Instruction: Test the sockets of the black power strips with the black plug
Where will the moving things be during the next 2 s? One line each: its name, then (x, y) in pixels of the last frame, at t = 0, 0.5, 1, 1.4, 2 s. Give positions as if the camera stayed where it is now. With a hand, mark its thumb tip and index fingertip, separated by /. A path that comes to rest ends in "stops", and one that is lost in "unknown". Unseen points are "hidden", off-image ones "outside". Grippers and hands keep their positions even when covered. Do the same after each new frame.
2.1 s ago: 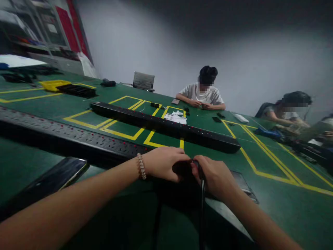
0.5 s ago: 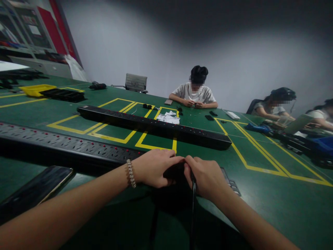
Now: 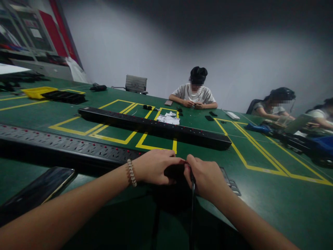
long black power strip: (84, 154) (85, 155) (86, 154) (81, 153) (115, 147)
black plug with cord: (189, 170) (190, 171) (207, 161) (172, 213) (169, 216)
left hand: (175, 181)/(185, 164) (175, 180)/(185, 164) (174, 182)/(186, 163) (162, 180)/(162, 151) (186, 169)/(174, 152)
right hand: (188, 165)/(189, 166) (188, 165)/(189, 165) (200, 155)/(199, 155) (172, 211)/(163, 202) (166, 223)/(160, 208)

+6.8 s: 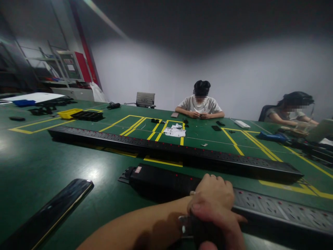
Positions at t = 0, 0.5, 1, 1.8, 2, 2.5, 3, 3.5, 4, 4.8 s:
long black power strip: hidden (266, 214) (283, 234) (283, 248) (283, 249) (279, 249) (272, 241) stops
black plug with cord: hidden (229, 170) (207, 189) (194, 198) (190, 197) (186, 199) (187, 199) (184, 202) stops

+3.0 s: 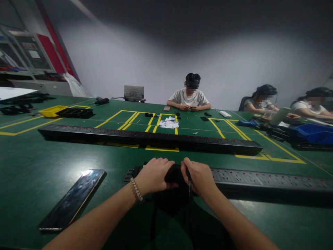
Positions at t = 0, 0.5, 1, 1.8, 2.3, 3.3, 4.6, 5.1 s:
right hand: (184, 163)/(185, 167) (183, 165)/(184, 168) (182, 167)/(184, 169) (182, 168)/(184, 169) (183, 166)/(186, 172) (182, 166)/(188, 169) (177, 171)/(180, 165) (177, 169)/(183, 167)

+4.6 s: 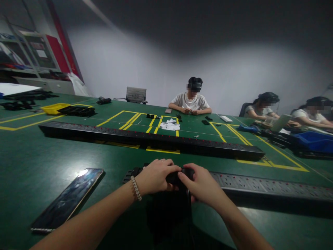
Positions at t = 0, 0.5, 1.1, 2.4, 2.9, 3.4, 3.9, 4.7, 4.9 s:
long black power strip: (238, 188) (238, 188) (237, 187) (236, 186) (237, 189) (228, 184) (224, 183) stops
black plug with cord: (187, 174) (186, 173) (185, 172) (184, 173) (200, 163) (197, 167) (185, 167) (182, 170) (182, 170)
left hand: (177, 187)/(181, 170) (174, 186)/(181, 170) (174, 187)/(181, 172) (174, 188)/(180, 172) (177, 189)/(182, 171) (163, 180)/(171, 161) (168, 181)/(179, 165) stops
right hand: (179, 173)/(181, 168) (180, 171)/(185, 169) (186, 166)/(182, 163) (184, 166)/(183, 166) (201, 158)/(201, 159) (198, 160)/(199, 160) (185, 161)/(186, 162) (181, 165)/(181, 165) (181, 165)/(180, 165)

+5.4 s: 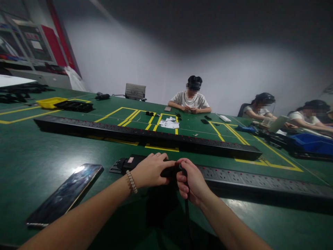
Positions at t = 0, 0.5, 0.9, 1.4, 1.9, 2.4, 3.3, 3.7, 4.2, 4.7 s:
long black power strip: (223, 182) (220, 181) (221, 182) (213, 178) (211, 178) stops
black plug with cord: (182, 167) (182, 167) (196, 160) (195, 164) (186, 163) (185, 162) (185, 162) (185, 163) (185, 165) (185, 166)
left hand: (167, 179)/(177, 164) (168, 180)/(177, 164) (171, 181)/(180, 163) (161, 172)/(168, 155) (172, 174)/(179, 159) stops
right hand: (180, 163)/(179, 162) (180, 160)/(181, 163) (197, 154)/(197, 155) (195, 158)/(196, 158) (186, 159)/(187, 157) (184, 158)/(185, 157) (187, 157)/(185, 155) (188, 175)/(182, 155) (186, 169)/(180, 157) (186, 169)/(179, 161)

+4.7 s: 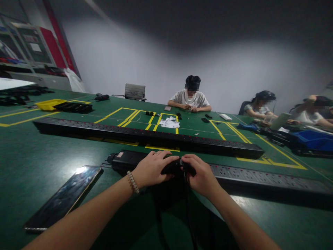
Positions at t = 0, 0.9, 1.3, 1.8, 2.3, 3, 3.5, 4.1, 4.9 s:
long black power strip: (212, 178) (212, 177) (212, 177) (212, 178) (196, 173) (198, 174) stops
black plug with cord: (186, 166) (185, 166) (184, 165) (194, 160) (197, 159) (187, 164) (185, 165) stops
left hand: (171, 174)/(178, 157) (170, 173)/(180, 159) (171, 173)/(180, 157) (178, 177)/(178, 152) (164, 173)/(166, 150) (172, 174)/(180, 158) stops
right hand: (187, 169)/(180, 161) (186, 170)/(180, 163) (185, 169)/(180, 163) (193, 163)/(194, 159) (197, 162)/(198, 158) (187, 166)/(185, 163) (187, 168)/(183, 168) (186, 167)/(182, 168) (186, 168)/(179, 164)

